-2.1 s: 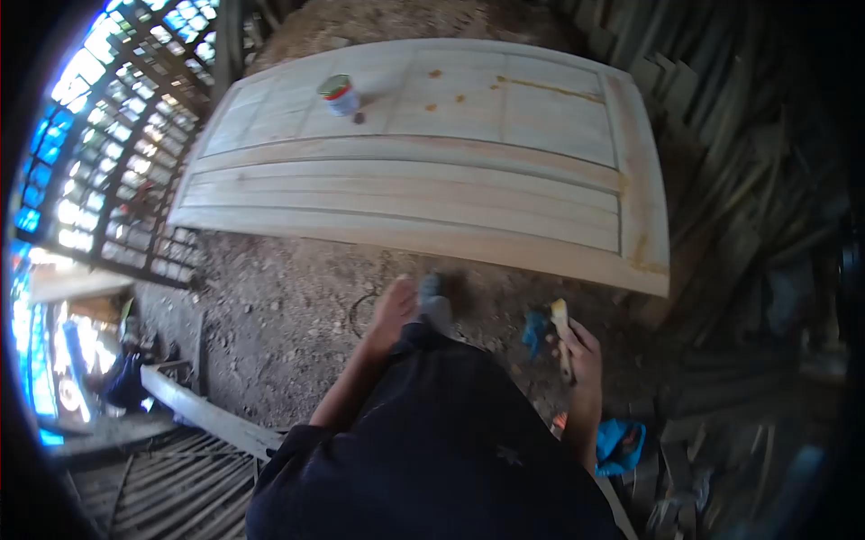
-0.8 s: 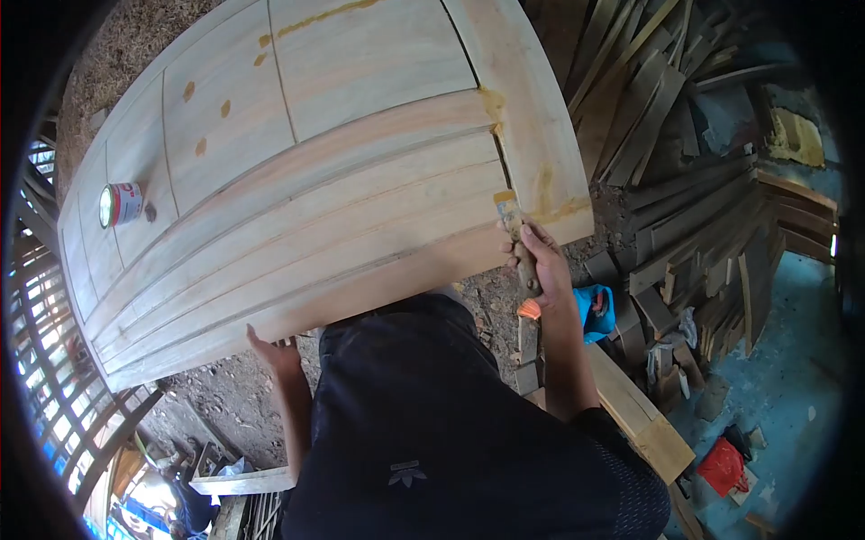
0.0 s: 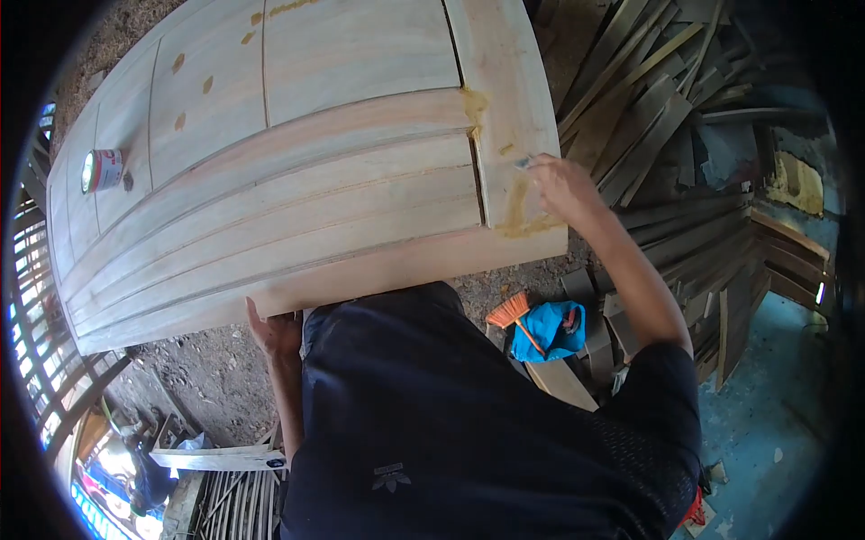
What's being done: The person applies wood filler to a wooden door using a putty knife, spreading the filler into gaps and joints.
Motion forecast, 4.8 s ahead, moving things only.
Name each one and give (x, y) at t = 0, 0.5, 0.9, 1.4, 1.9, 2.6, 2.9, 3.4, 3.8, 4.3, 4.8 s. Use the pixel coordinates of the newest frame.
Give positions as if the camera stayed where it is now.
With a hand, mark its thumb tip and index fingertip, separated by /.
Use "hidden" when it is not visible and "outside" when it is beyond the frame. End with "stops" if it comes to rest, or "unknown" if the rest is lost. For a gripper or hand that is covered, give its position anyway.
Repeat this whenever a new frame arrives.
putty knife: (528, 163) (511, 152) (516, 147) (526, 77) (540, 112) (509, 69) (514, 60) (503, 14) (507, 58) (360, 228) (319, 289)
round metal can lid: (89, 171) (89, 171) (89, 171) (89, 171) (89, 171) (89, 171) (89, 171) (89, 171) (89, 171) (89, 171) (103, 151)
left hand: (245, 300)/(268, 283) (243, 297)/(269, 281) (243, 298)/(267, 280) (243, 296)/(266, 277) (243, 300)/(264, 280) (243, 300)/(265, 282) (244, 301)/(264, 282) (245, 299)/(265, 279) (239, 305)/(265, 283) (126, 233)/(99, 263) (115, 156)/(105, 151)
right hand: (543, 180)/(525, 163) (525, 170)/(522, 164) (529, 158)/(522, 150) (539, 104)/(526, 92) (540, 110)/(531, 106) (518, 70)/(515, 74) (513, 48)/(507, 44) (504, 19)/(499, 15) (506, 64)/(495, 61) (344, 209)/(335, 187) (312, 277)/(316, 251)

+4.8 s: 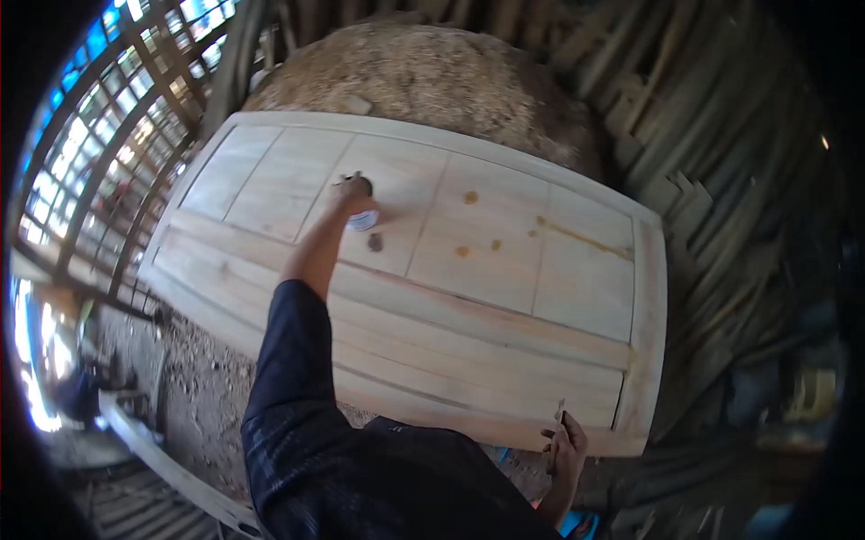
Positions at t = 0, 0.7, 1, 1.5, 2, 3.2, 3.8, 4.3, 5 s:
putty knife: (557, 435) (549, 442) (537, 439) (431, 364) (421, 366) (424, 365) (424, 359) (423, 360) (431, 361)
wood filler can: (362, 213) (423, 347) (428, 360) (420, 354) stops
round metal can lid: (358, 188) (419, 335) (427, 355) (347, 348) (305, 382) (316, 378) (319, 372) (318, 378) (327, 372)
left hand: (374, 208)/(359, 189) (417, 357)/(433, 313) (430, 378)/(436, 333) (357, 346)/(342, 320) (311, 379)/(295, 359) (334, 386)/(307, 356) (339, 379)/(312, 348) (336, 385)/(310, 355) (346, 379)/(321, 346)
right hand: (561, 427)/(562, 413) (552, 432)/(551, 419) (540, 430)/(540, 414) (442, 370)/(437, 364) (434, 359)/(440, 359) (442, 356)/(443, 356) (436, 360)/(433, 356) (436, 353)/(441, 352) (451, 371)/(436, 363)

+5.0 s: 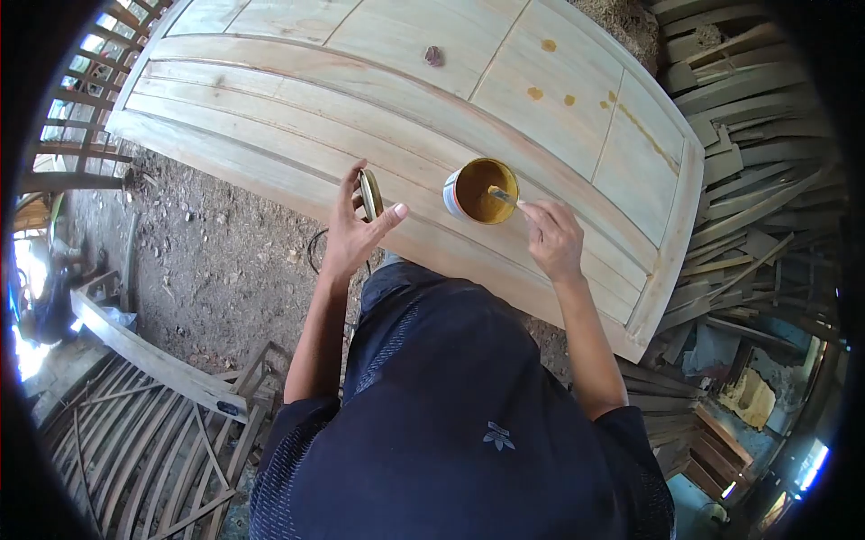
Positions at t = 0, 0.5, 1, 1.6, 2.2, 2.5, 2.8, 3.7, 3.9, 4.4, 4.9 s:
putty knife: (511, 200) (511, 189) (520, 216) (511, 199) (536, 219) (552, 261) (584, 351) (612, 453) (630, 440) (695, 366) (723, 277)
wood filler can: (481, 190) (481, 190) (481, 190) (481, 190) (481, 190) (496, 211) (487, 204) (475, 193) stops
round metal can lid: (370, 197) (370, 202) (383, 198) (377, 206) (445, 205) (502, 202) (503, 200) (485, 189) stops
left hand: (405, 207)/(362, 161) (408, 214)/(361, 168) (422, 216)/(375, 165) (414, 222)/(366, 172) (476, 239)/(441, 159) (505, 236)/(522, 178) (514, 232)/(539, 185) (599, 356)/(576, 345) (615, 331)/(594, 321) (600, 321)/(593, 302) (586, 338)/(581, 316)
right hand: (531, 217)/(522, 203) (540, 208)/(523, 194) (525, 226)/(518, 212) (534, 218)/(522, 203) (543, 224)/(524, 217) (558, 267)/(546, 248) (583, 362)/(577, 348) (612, 457)/(616, 449) (632, 444)/(634, 436) (698, 369)/(700, 360) (727, 278)/(725, 267)

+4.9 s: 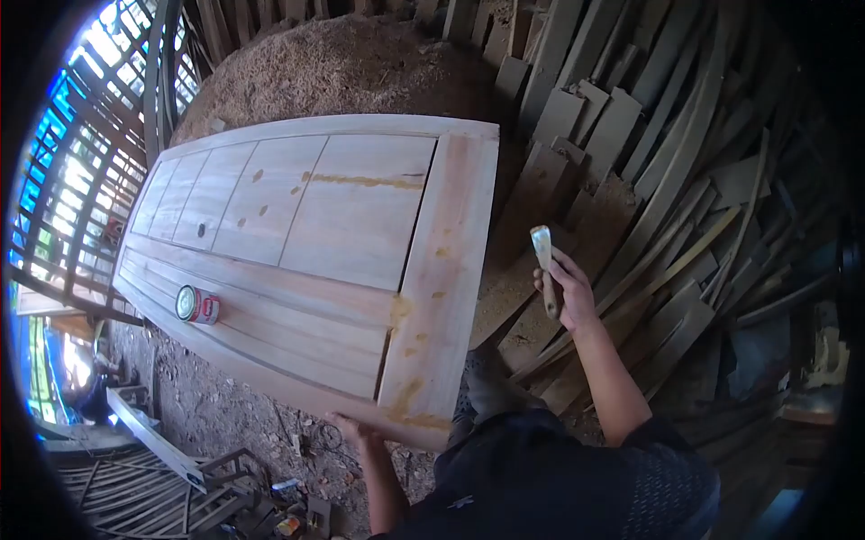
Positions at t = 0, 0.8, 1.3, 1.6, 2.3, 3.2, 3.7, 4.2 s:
putty knife: (546, 267) (505, 136) (500, 125) (502, 142) (497, 131) (507, 125) (509, 125) (499, 130)
left hand: (325, 415)/(341, 395) (322, 419)/(337, 417) stops
right hand: (553, 264)/(544, 250) (515, 143)/(508, 136) (509, 126)/(505, 125) (515, 139)/(508, 141) (503, 128)/(502, 127) (521, 126)/(511, 122) (522, 129)/(514, 127) (506, 129)/(503, 128)

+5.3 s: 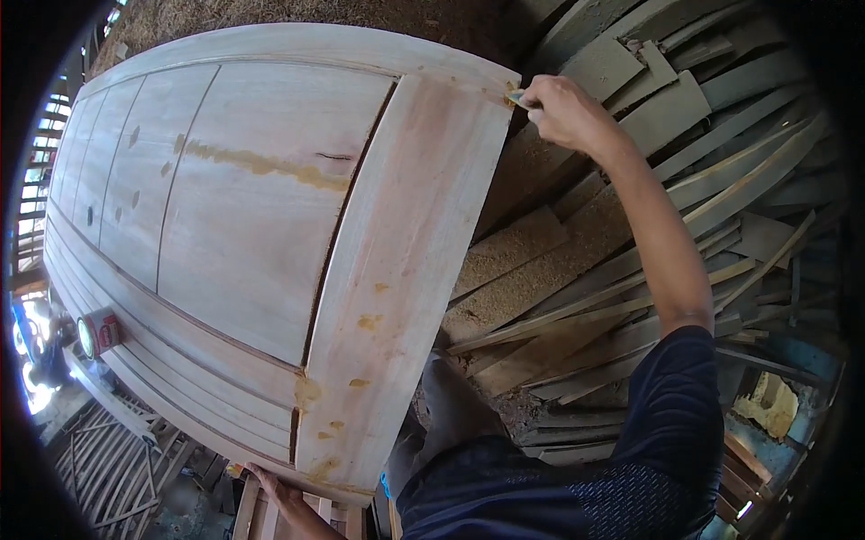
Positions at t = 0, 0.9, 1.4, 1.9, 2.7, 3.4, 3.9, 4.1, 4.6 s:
putty knife: (523, 101) (495, 89) (498, 117) (436, 76) (462, 71) (439, 86) (450, 92) (493, 89) (440, 62)
right hand: (537, 110)/(530, 100) (525, 106)/(506, 96) (516, 122)/(519, 117) (460, 81)/(440, 79) (464, 69)/(457, 68) (464, 90)/(443, 83) (473, 85)/(459, 83) (503, 77)/(486, 75) (469, 71)/(458, 68)

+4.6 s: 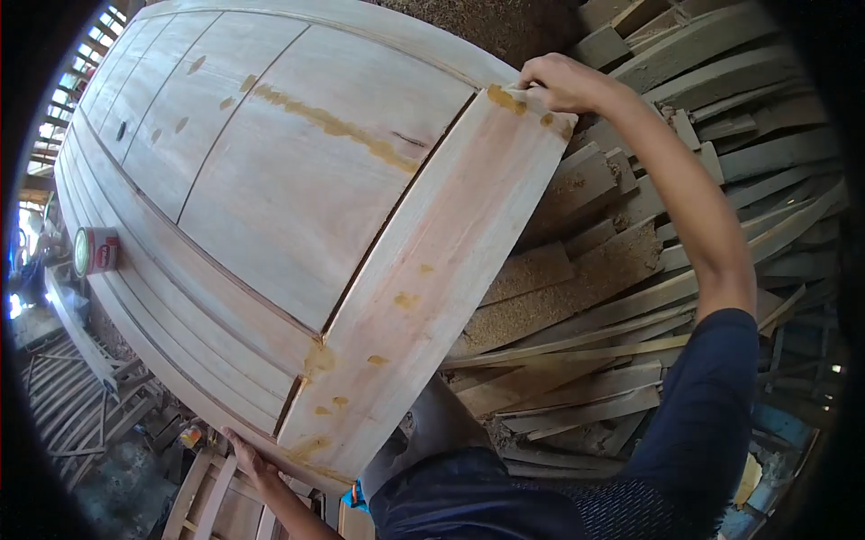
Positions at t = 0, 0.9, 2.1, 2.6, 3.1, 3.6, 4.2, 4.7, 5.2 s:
putty knife: (522, 88) (503, 80) (554, 141) (542, 110) (560, 139) (573, 133) (552, 147) (570, 123) (565, 159)
right hand: (545, 102)/(534, 97) (514, 81)/(505, 72) (569, 143)/(560, 137) (552, 110)/(544, 105) (577, 143)/(567, 137) (593, 148)/(583, 146) (565, 139)/(557, 135) (586, 134)/(582, 130) (573, 165)/(563, 153)

